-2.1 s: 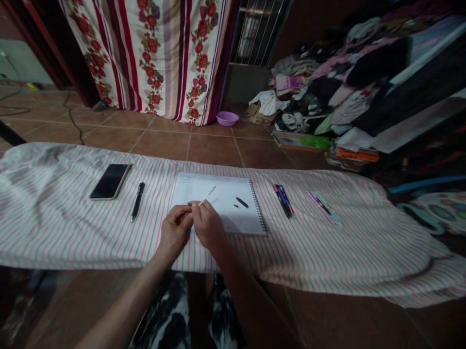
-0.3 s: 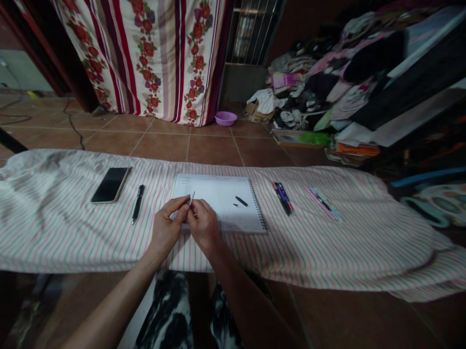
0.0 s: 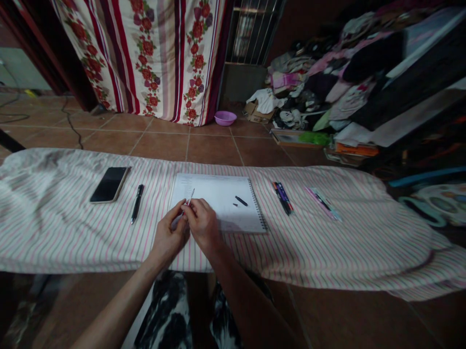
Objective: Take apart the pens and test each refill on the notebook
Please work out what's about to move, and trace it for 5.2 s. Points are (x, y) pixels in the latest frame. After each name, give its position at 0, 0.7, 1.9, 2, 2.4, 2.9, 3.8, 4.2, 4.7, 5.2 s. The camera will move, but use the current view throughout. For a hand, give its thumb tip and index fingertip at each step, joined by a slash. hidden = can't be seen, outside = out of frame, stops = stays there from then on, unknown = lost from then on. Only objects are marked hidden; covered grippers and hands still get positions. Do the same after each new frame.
pink pen barrel: (183, 207) (185, 208) (200, 221) (200, 221) (196, 230) (185, 263) outside outside hidden hidden
black pen grip section: (241, 201) (241, 201) (243, 201) (244, 200) (242, 200) (226, 243) hidden hidden hidden hidden
thin pen refill: (191, 197) (191, 194) (206, 205) (206, 205) (203, 213) (197, 236) outside outside outside outside
left hand: (187, 216)/(185, 202) (188, 213)/(187, 205) (206, 225)/(202, 219) (206, 225)/(202, 219) (203, 234)/(200, 227) (188, 276)/(188, 248) unknown
right hand: (185, 205)/(186, 211) (203, 199)/(198, 195) (243, 204)/(243, 200) (245, 203)/(244, 200) (240, 202)/(240, 198) (221, 245)/(221, 232) unknown

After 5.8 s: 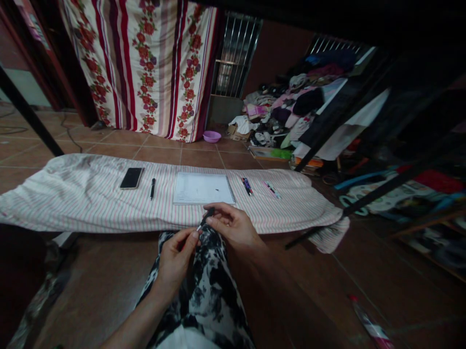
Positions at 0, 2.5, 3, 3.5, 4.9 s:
pink pen barrel: (197, 235) hidden hidden hidden (197, 263)
black pen grip section: (208, 216) hidden hidden hidden (215, 253)

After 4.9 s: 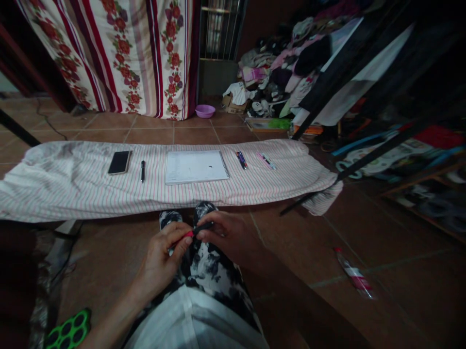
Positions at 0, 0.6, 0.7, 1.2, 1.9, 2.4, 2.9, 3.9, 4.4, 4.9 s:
pink pen barrel: (186, 238) (184, 236) (183, 236) (181, 236) (175, 235) (176, 238) (178, 238) (176, 240) stops
black pen grip section: (203, 227) (204, 225) (204, 225) (203, 224) (191, 225) (193, 225) (196, 225) (194, 226) stops
left hand: (191, 238)/(199, 235) (189, 237)/(197, 231) (189, 236)/(196, 231) (190, 235)/(197, 227) (186, 234)/(189, 228) (187, 237)/(191, 226) (186, 237)/(192, 226) (185, 239)/(189, 231) stops
right hand: (200, 234)/(197, 229) (195, 224)/(207, 233) (194, 222)/(210, 236) (193, 219)/(207, 239) (191, 220)/(194, 221) (192, 228)/(189, 223) (191, 226)/(195, 229) (190, 228)/(193, 227) (189, 229)/(192, 224) (191, 228)/(191, 223)

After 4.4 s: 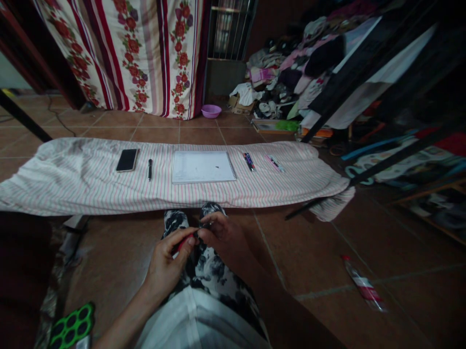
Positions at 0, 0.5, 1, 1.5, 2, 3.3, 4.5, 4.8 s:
black pen grip section: (203, 229) (202, 228) (202, 229) (202, 229) (202, 229) (205, 232) (207, 236) (209, 238)
right hand: (199, 230)/(201, 225) (201, 229)/(201, 225) (200, 231)/(202, 225) (201, 230)/(202, 228) (202, 232)/(201, 220) (202, 232)/(202, 237) (200, 241)/(195, 244) (200, 246)/(195, 242)

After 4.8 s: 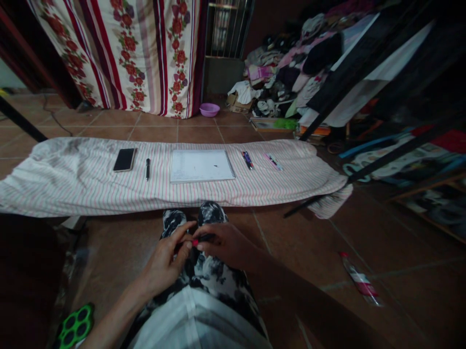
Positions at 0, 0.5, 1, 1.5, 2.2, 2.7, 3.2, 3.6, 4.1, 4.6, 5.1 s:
pink pen barrel: (189, 243) (194, 239) (191, 229) (186, 232) (180, 234) (177, 233) stops
black pen grip section: (208, 238) (213, 232) (215, 223) (211, 226) (205, 227) (202, 224) stops
left hand: (192, 243)/(196, 222) (190, 235)/(193, 220) (196, 233)/(191, 225) (194, 232)/(194, 229) (187, 232)/(186, 229) (185, 232)/(184, 229) (188, 228)/(185, 225) (187, 228)/(185, 224) (185, 229)/(183, 226) stops
right hand: (198, 246)/(193, 242) (204, 238)/(200, 237) (205, 227)/(204, 226) (205, 231)/(201, 224) (199, 229)/(201, 226) (200, 225)/(197, 221) (200, 220)/(201, 223) (199, 221)/(199, 220) stops

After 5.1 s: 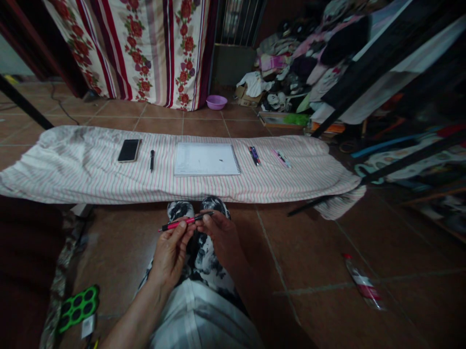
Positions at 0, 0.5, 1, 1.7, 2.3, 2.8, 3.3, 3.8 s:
pink pen barrel: (180, 224) (181, 224) (182, 227) (187, 236) (188, 246) (192, 251) (193, 252) (200, 242)
black pen grip section: (204, 216) (205, 218) (208, 217) (212, 216) (208, 224) (208, 228) (207, 228) (203, 220)
left hand: (186, 223)/(187, 219) (189, 223)/(188, 219) (194, 227)/(191, 220) (183, 243)/(194, 224) (195, 239)/(198, 232) (200, 247)/(203, 244) (204, 249)/(201, 247) (206, 237)/(203, 232)
right hand: (205, 216)/(201, 212) (204, 215)/(201, 215) (207, 214)/(204, 219) (211, 214)/(207, 218) (208, 219)/(205, 224) (208, 225)/(202, 227) (207, 228)/(198, 227) (203, 222)/(199, 223)

